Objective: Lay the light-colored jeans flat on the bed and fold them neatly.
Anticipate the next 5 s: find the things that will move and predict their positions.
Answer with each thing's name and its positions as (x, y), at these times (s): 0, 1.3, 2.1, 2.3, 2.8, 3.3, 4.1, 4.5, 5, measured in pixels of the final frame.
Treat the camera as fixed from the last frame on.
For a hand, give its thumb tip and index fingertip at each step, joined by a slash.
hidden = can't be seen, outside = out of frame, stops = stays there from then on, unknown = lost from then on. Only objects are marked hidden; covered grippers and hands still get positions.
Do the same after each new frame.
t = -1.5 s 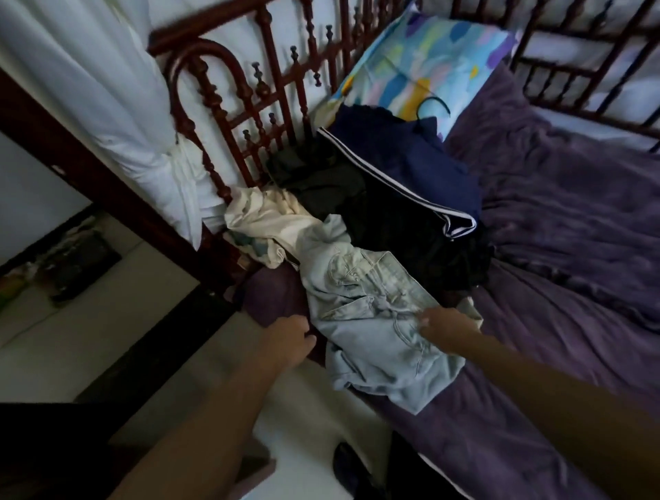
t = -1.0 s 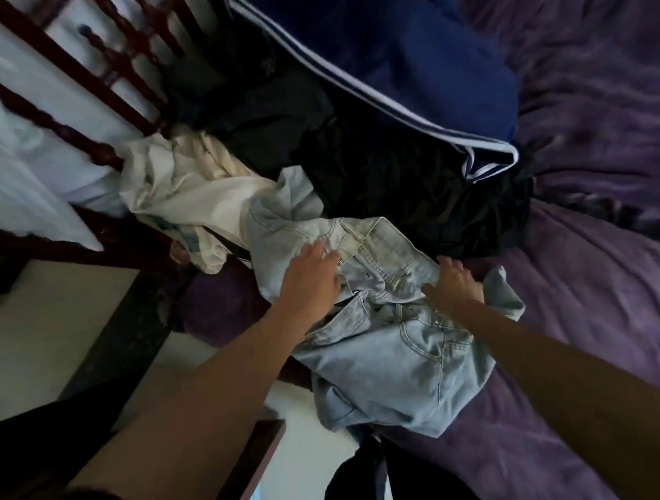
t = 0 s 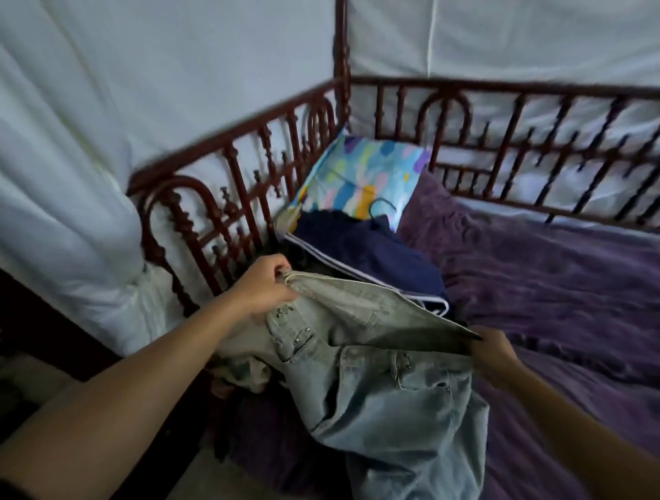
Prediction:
light-colored jeans: (392, 392) (602, 150) (597, 325) outside outside outside outside outside outside
left hand: (296, 296)/(292, 282) outside (592, 24)/(583, 36) outside outside outside (622, 432)/(615, 429) (462, 387)/(446, 381) (476, 344)/(470, 341)
right hand: (469, 348)/(460, 354) outside outside outside outside outside outside (601, 448)/(591, 432) (555, 399)/(562, 376)

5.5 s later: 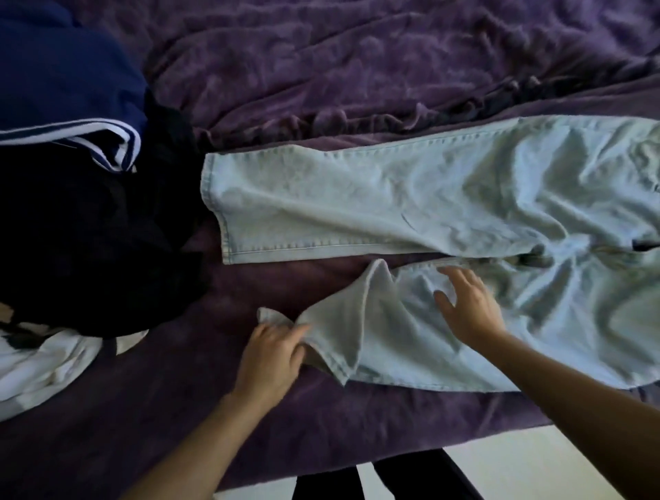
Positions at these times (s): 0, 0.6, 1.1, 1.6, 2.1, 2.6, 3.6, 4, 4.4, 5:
light-colored jeans: (485, 242) (462, 269) (407, 260) (407, 260) (435, 262) (483, 207) (498, 194) (475, 192) (400, 216) (391, 200)
left hand: (305, 349)/(314, 317) (227, 373)/(223, 354) (515, 398)/(518, 386) (519, 384)/(516, 344) (523, 383)/(520, 374) (498, 165)/(494, 149) (434, 252)/(427, 231) (340, 368)/(320, 336) (211, 213)/(208, 202) (243, 195)/(233, 200)
right hand: (436, 293)/(440, 269) (473, 367)/(476, 331) (654, 374)/(643, 334) outside/(649, 320) outside outside (569, 207)/(559, 193) (453, 244)/(434, 227) (389, 160)/(395, 164) (326, 209)/(324, 180)

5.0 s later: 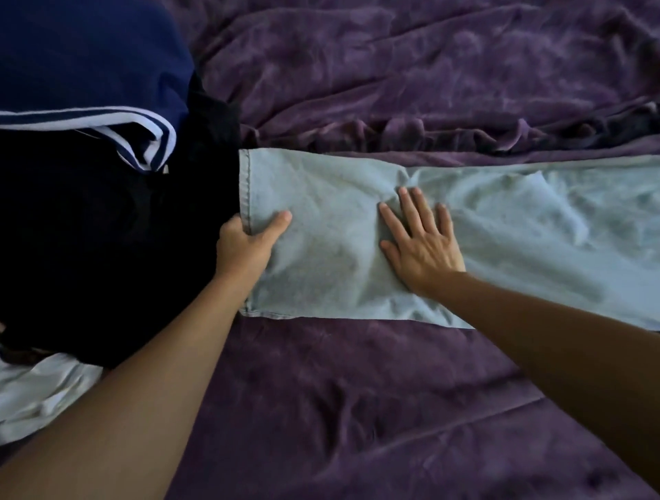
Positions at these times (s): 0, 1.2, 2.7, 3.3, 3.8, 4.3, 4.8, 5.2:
light-colored jeans: (474, 242) outside (555, 249) (560, 240) (515, 253) (501, 257) outside outside
left hand: (288, 215)/(275, 218) (590, 332)/(567, 271) (599, 303)/(584, 268) (448, 351)/(443, 326) (505, 257)/(484, 217) (478, 258)/(461, 230) outside outside
right hand: (385, 240)/(386, 203) outside outside (519, 278)/(525, 225) (532, 261)/(539, 216) (535, 252)/(570, 221) outside outside

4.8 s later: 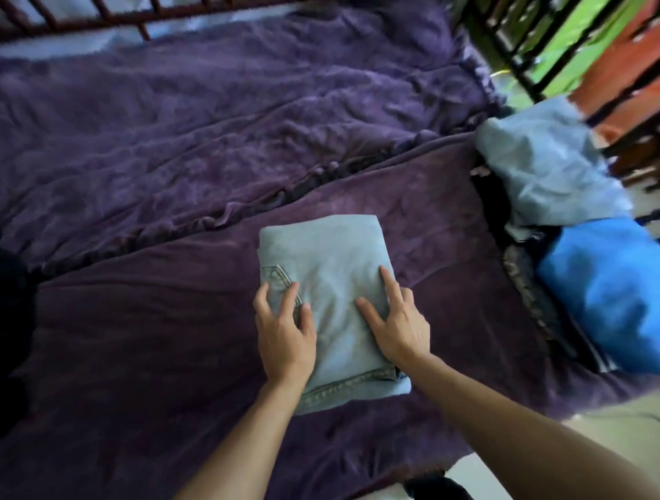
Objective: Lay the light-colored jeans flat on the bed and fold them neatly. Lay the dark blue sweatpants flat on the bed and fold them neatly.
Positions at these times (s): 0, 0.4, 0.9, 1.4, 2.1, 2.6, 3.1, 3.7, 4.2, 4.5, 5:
light-colored jeans: (332, 309) (578, 278) outside (649, 280) stops
left hand: (308, 306)/(298, 285) (553, 270)/(538, 244) outside/(639, 264) (617, 315)/(605, 280) (637, 418)/(598, 410) unknown
right hand: (359, 298)/(383, 265) (616, 266)/(635, 229) outside (648, 295)/(654, 264) outside outside outside outside outside outside outside

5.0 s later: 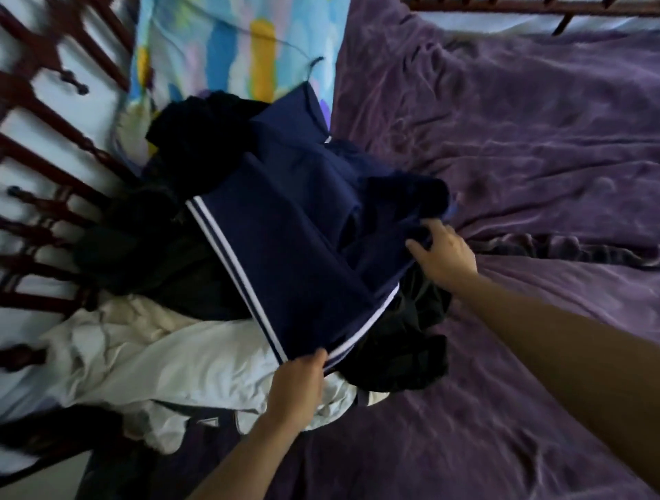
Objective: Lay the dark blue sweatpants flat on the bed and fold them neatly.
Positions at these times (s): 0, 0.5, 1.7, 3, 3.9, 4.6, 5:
dark blue sweatpants with white stripes: (309, 237) (348, 274) (423, 373) hidden outside outside outside
left hand: (319, 367)/(324, 360) (336, 258)/(340, 227) (435, 310)/(441, 285) unknown
right hand: (407, 243)/(422, 223) (434, 355)/(426, 351) (567, 368)/(564, 344) unknown

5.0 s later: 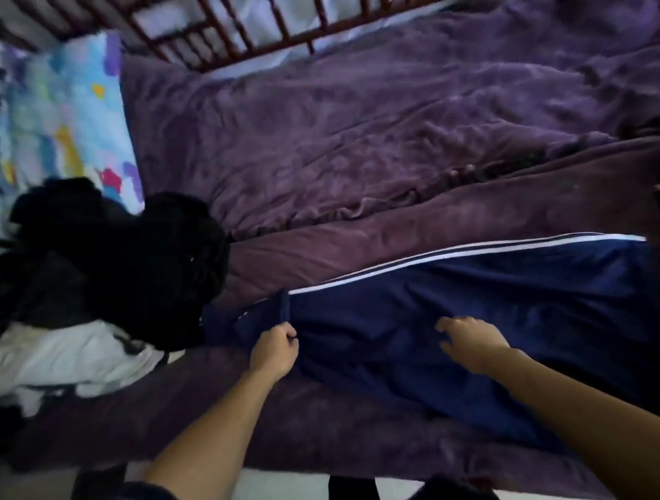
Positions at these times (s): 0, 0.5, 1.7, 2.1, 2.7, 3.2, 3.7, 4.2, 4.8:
dark blue sweatpants with white stripes: (454, 325) (370, 339) (352, 304) (375, 303) (413, 310) (422, 295) (437, 309) (410, 301) (410, 301)
left hand: (295, 338)/(296, 337) (261, 334)/(264, 325) (211, 268)/(211, 260) (270, 397)/(264, 360) (183, 375)/(184, 361) (229, 381)/(233, 367) (220, 369)/(217, 355) (426, 436)/(436, 410) (434, 462)/(444, 424)
right hand: (440, 338)/(436, 324) (339, 310)/(339, 299) (322, 248)/(327, 232) (339, 401)/(341, 371) (346, 398)/(349, 397) (357, 382)/(361, 373) (331, 355)/(333, 356) (608, 457)/(607, 412) outside

